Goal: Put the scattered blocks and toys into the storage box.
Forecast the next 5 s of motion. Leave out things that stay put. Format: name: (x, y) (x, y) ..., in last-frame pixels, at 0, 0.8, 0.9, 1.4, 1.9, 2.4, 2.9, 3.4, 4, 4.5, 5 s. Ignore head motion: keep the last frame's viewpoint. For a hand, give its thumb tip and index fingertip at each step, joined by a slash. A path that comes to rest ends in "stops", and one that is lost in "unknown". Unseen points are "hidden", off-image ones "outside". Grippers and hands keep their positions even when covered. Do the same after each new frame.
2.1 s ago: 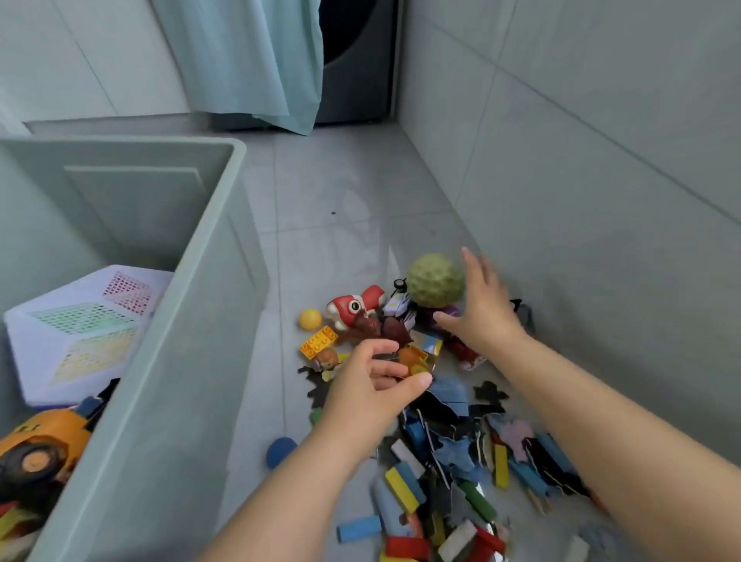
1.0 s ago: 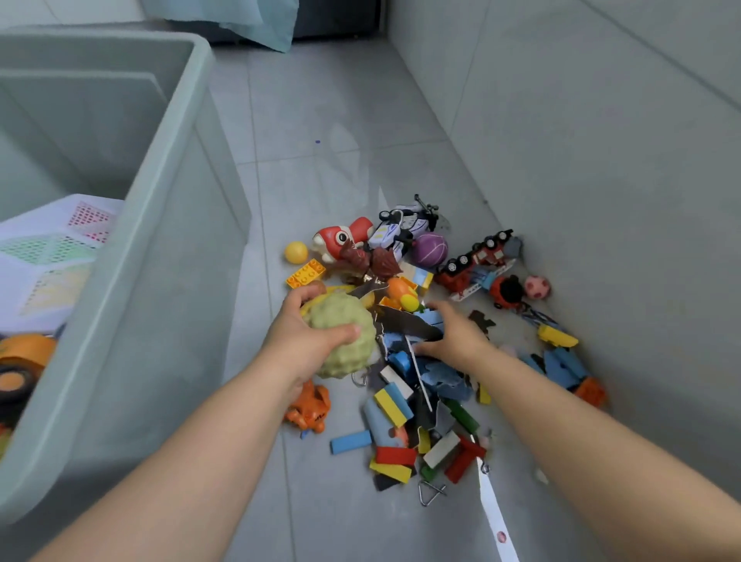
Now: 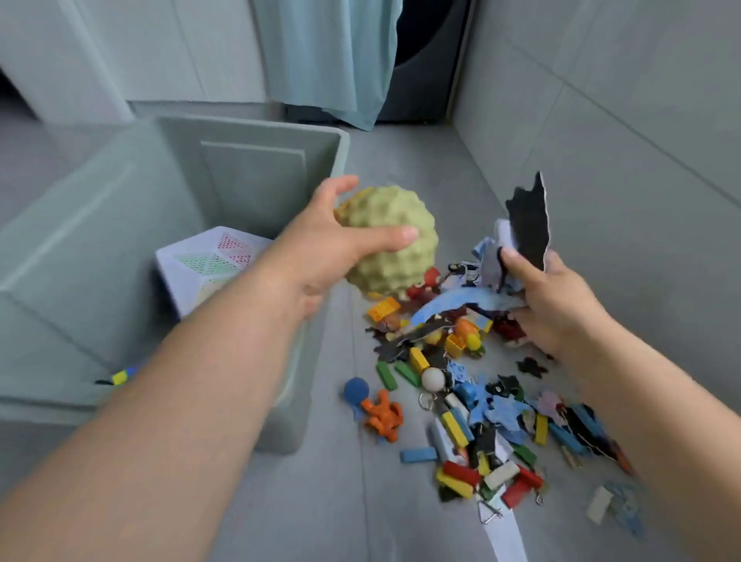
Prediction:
bumpy green ball: (390, 238) (166, 330) (144, 339) stops
bunch of large black and blue puzzle pieces: (519, 243) (258, 294) stops
blue star-shaped puzzle piece: (505, 411) (505, 411) (505, 411) (505, 411) (505, 411) (505, 411) (483, 411) (494, 402) (458, 419) (476, 412) (471, 425)
white wooden block: hidden hidden hidden hidden hidden hidden hidden hidden hidden (472, 437) (461, 452)
left hand: (418, 241)/(366, 178) (219, 251)/(160, 195) (252, 225)/(213, 185) (563, 346)/(550, 326) (531, 398)/(516, 384) (516, 438)/(488, 398) (487, 425)/(470, 398) (486, 400)/(484, 391) (439, 389)/(454, 402) (462, 383)/(486, 397) (460, 404)/(470, 407)
right hand: (503, 244)/(510, 243) (224, 280)/(234, 224) (245, 300)/(249, 248) (497, 429)/(486, 393) (511, 444)/(522, 393) (504, 432)/(515, 393) (496, 418)/(503, 409) (524, 396)/(516, 403) (513, 422)/(516, 417) (477, 436)/(476, 417) (513, 449)/(510, 415)

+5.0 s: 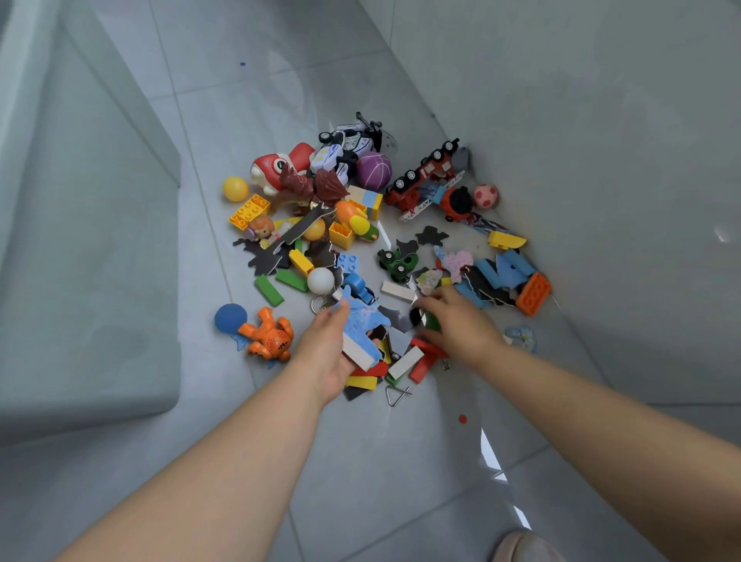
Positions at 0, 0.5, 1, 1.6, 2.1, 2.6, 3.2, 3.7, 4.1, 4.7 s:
blue star-shaped puzzle piece: (364, 320) (353, 316) (344, 313) (357, 306) (349, 304) (311, 305) (305, 277) outside hidden hidden
white wooden block: (357, 351) (354, 347) (350, 356) (371, 355) (365, 353) (344, 330) (318, 299) (87, 167) hidden hidden
blue toy vehicle: (359, 289) (359, 289) (359, 289) hidden hidden (355, 281) (370, 270) (172, 82) outside hidden
left hand: (347, 302)/(361, 302) (328, 284)/(366, 297) (358, 300)/(345, 301) (393, 303)/(362, 281) (383, 297)/(357, 282) (352, 302)/(314, 284) (350, 267)/(316, 255) (160, 69)/(106, 39) outside outside
right hand: (417, 329)/(412, 295) (395, 321)/(402, 316) (386, 356)/(404, 296) (363, 337)/(369, 289) (372, 340)/(369, 271) (352, 296)/(370, 259) (365, 275)/(359, 264) (141, 131)/(168, 23) outside (2, 259)/outside

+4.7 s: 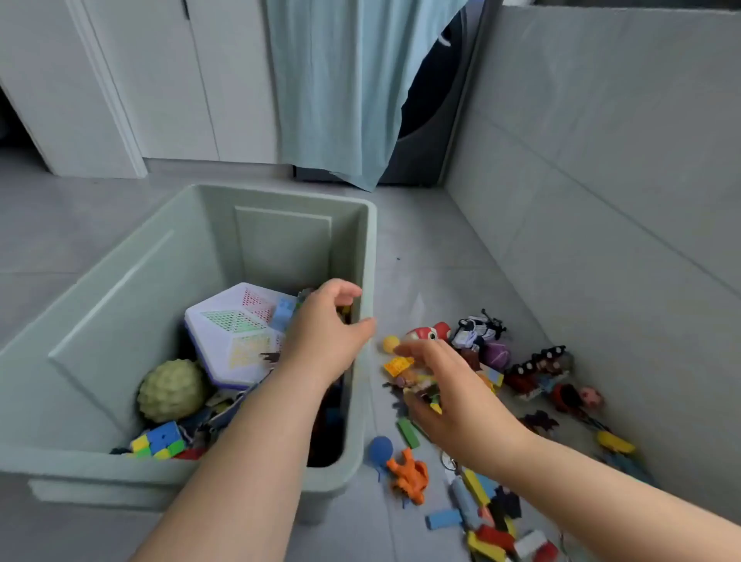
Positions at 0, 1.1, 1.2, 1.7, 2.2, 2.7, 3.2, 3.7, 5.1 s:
bunch of black puzzle pieces and small blocks: hidden (555, 512) (576, 505) (517, 482) (502, 488) (506, 478) (516, 462) (523, 485) (538, 501)
red wooden block: (496, 538) (496, 538) (496, 538) (496, 538) (516, 523) (481, 512) (499, 493) (493, 518) (503, 526)
yellow wooden block: hidden hidden hidden hidden hidden (554, 521) (534, 462) (495, 485) (509, 499)
small colorful puzzle piece: hidden hidden hidden hidden hidden hidden hidden (590, 558) (611, 542)
left hand: (375, 319)/(367, 293) (510, 489)/(510, 487) (517, 477)/(517, 480) (504, 457)/(512, 448) (488, 449)/(494, 451) (496, 456)/(497, 450) (493, 425)/(514, 436) (515, 465)/(505, 446) (497, 454)/(515, 465)
right hand: (401, 390)/(389, 344) (539, 528)/(536, 496) (551, 515)/(555, 495) (535, 497)/(534, 447) (518, 521)/(520, 515) (549, 500)/(548, 477) (527, 473)/(541, 469) outside/(602, 522) (596, 534)/(596, 527)

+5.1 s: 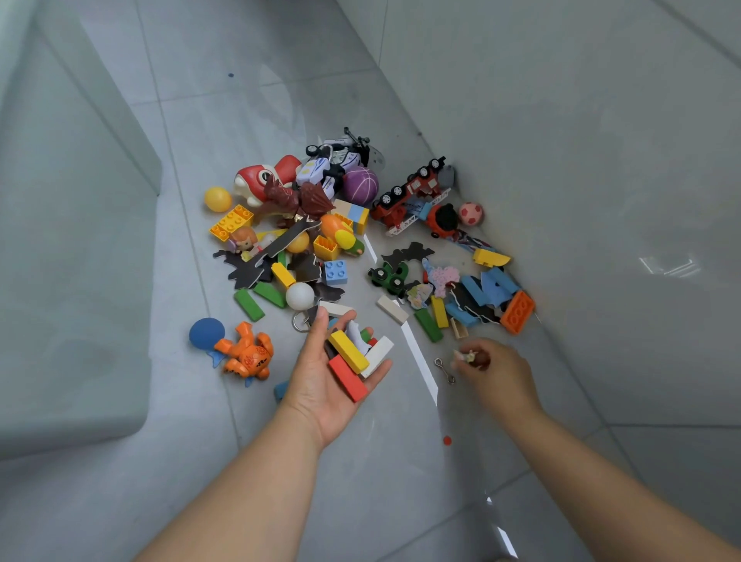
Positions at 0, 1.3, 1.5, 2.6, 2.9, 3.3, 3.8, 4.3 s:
bunch of black puzzle pieces and small blocks: (366, 350) (373, 359) (373, 360) outside hidden hidden hidden hidden
small colorful puzzle piece: (468, 357) (372, 350) (372, 352) outside hidden hidden hidden hidden
white wooden block: hidden (464, 360) (442, 378) outside hidden hidden hidden hidden
blue dolphin puzzle piece: (508, 363) (508, 363) (508, 363) hidden hidden hidden (520, 360) (442, 361)
left hand: (328, 307)/(361, 311) (353, 322)/(372, 322) (353, 322)/(373, 323) outside outside (291, 171)/(265, 157) (454, 361)/(440, 344) (429, 323)/(453, 328)
right hand: (454, 353)/(456, 346) (458, 365)/(467, 349) (435, 380)/(439, 372) outside outside (393, 299)/(380, 271) (491, 382)/(519, 344) (495, 322)/(515, 293)

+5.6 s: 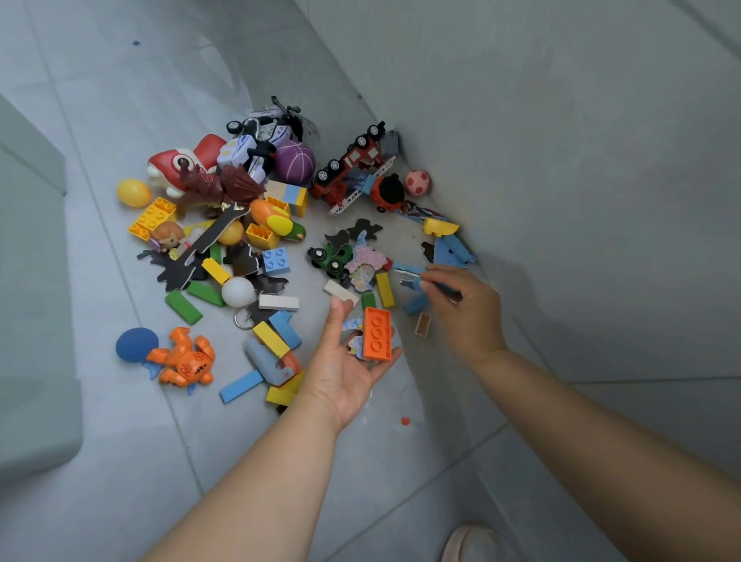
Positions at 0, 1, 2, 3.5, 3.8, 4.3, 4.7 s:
orange building brick: (376, 334) (370, 319) (339, 328) (303, 305) outside outside hidden
bunch of blue blocks and puzzle pieces: (423, 282) (370, 354) (341, 365) (317, 346) outside outside hidden
bunch of green, yellow and blue blocks: (383, 293) (383, 293) (367, 297) (352, 279) hidden hidden outside
left hand: (341, 297)/(363, 298) (360, 319)/(353, 300) (332, 335)/(310, 306) (300, 314)/(270, 287) outside outside unknown
right hand: (424, 282)/(420, 269) (413, 328)/(416, 305) (354, 299)/(385, 264) (362, 262)/(355, 239) outside outside outside

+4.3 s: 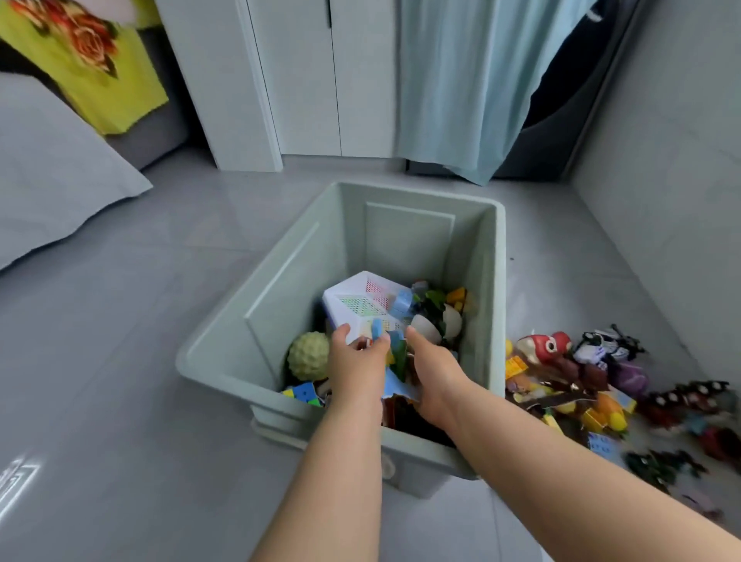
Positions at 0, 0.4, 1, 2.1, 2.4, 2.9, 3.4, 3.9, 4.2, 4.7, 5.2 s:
orange building brick: (498, 366) (385, 384) hidden hidden hidden hidden hidden hidden hidden hidden hidden
bunch of green, yellow and blue blocks: (398, 348) (406, 380) hidden hidden hidden hidden hidden hidden hidden hidden hidden
gray and orange toy piece: (585, 525) (585, 525) hidden (623, 523) (591, 535) (596, 529) (594, 517) (575, 529) (589, 534) (603, 527) (583, 526)
yellow wooden block: hidden hidden hidden hidden outside (577, 529) (572, 527) (549, 530) (560, 524) (579, 526) (559, 523)
blue wooden block: hidden hidden hidden (649, 509) (649, 509) (635, 509) (596, 520) (555, 527) (570, 529) (581, 523) (563, 522)
black wooden block: hidden hidden hidden outside outside outside outside (627, 543) (622, 518) (580, 532) (562, 531)
white wooden block: hidden hidden (688, 514) (688, 514) (688, 514) (688, 514) (688, 514) (688, 514) (666, 506) (632, 495) (603, 484)
left hand: (385, 332)/(352, 324) (542, 297)/(533, 279) (583, 507)/(576, 482) (598, 480)/(594, 491) (571, 477)/(583, 488) (583, 487)/(595, 487) (555, 464)/(584, 478) (541, 466)/(561, 479) (552, 466)/(579, 482) (558, 467)/(588, 474) (543, 466)/(565, 479)
right hand: (401, 327)/(380, 338) (629, 308)/(583, 311) (576, 552)/(579, 487) (633, 539)/(627, 518) outside/(658, 548) (632, 504)/(631, 512) (595, 533)/(609, 534) (633, 549)/(625, 530) (650, 534)/(631, 507) (663, 513)/(664, 491) (582, 485)/(599, 453)

